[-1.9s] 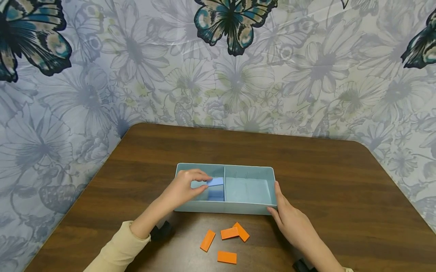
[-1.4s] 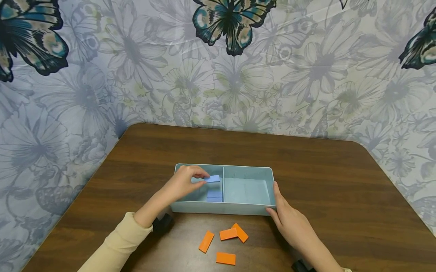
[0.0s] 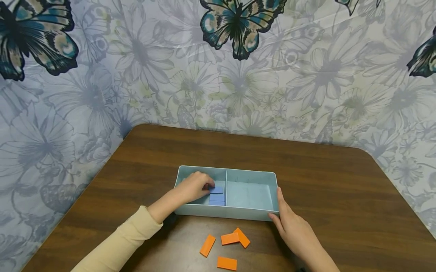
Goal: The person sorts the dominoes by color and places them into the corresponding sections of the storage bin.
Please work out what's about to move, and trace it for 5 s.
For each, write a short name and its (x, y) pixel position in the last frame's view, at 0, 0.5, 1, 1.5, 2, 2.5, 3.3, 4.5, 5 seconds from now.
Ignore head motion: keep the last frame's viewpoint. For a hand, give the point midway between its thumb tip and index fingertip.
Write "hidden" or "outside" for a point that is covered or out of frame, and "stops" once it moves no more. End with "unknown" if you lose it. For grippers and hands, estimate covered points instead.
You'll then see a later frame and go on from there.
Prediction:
left hand: (211, 190) (213, 190) (213, 190) (214, 190) (214, 190) (215, 189) (189, 186) (178, 186) (177, 187)
right hand: (274, 202) (273, 202) (273, 202) (273, 202) (274, 203) (274, 203) (277, 201) (236, 231) (233, 237)

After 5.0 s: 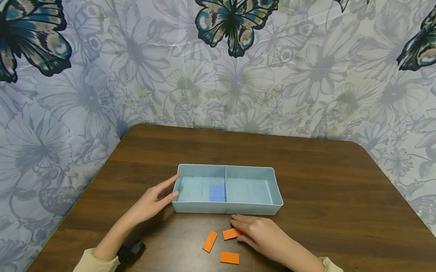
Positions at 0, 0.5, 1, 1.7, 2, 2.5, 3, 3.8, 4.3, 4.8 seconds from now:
orange domino: (232, 233) (232, 236) (231, 236) (234, 225) (242, 196) (239, 190) (235, 197) (234, 202) hidden hidden
right hand: (234, 233) (234, 235) (234, 236) (238, 227) (246, 199) (242, 192) (238, 198) (233, 204) stops

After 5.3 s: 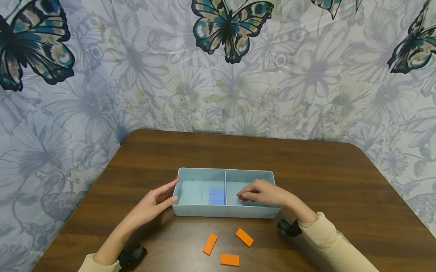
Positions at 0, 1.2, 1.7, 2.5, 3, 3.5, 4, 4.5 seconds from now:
orange domino: (245, 237) (245, 237) (245, 237) (244, 238) (245, 241) (244, 235) (242, 216) (243, 196)
right hand: (240, 199) (255, 200) (251, 222) (242, 243) (248, 243) (246, 240) (244, 220) (245, 200)

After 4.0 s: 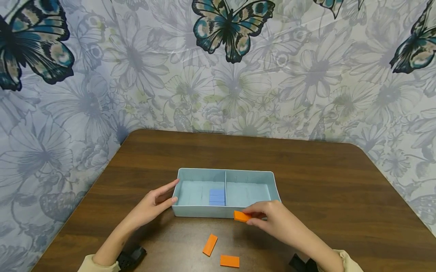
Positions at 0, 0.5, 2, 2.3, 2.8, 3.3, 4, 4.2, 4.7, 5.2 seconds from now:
orange domino: (243, 218) (243, 197) (235, 198) (234, 199) (234, 202) stops
right hand: (244, 221) (245, 201) (236, 200) (234, 201) (231, 201) (232, 204) (233, 202) (236, 200) (242, 200) (245, 205)

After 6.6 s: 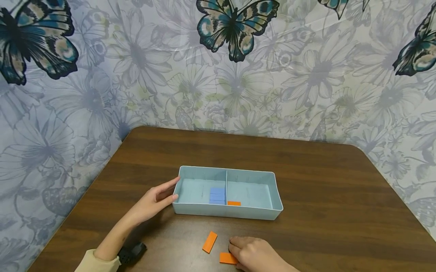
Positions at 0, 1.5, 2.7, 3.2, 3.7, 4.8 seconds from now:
orange domino: (229, 258) (227, 257) (231, 240) (233, 227) (236, 211) (239, 191)
right hand: (234, 259) (233, 257) (236, 242) (240, 231) (242, 213) (244, 193)

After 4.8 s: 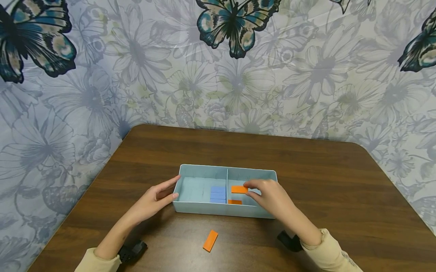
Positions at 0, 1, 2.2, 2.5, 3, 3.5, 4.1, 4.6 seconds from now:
orange domino: (240, 190) (236, 192) (235, 196) stops
right hand: (245, 192) (240, 193) (233, 196) (233, 197) (233, 195) (234, 191) stops

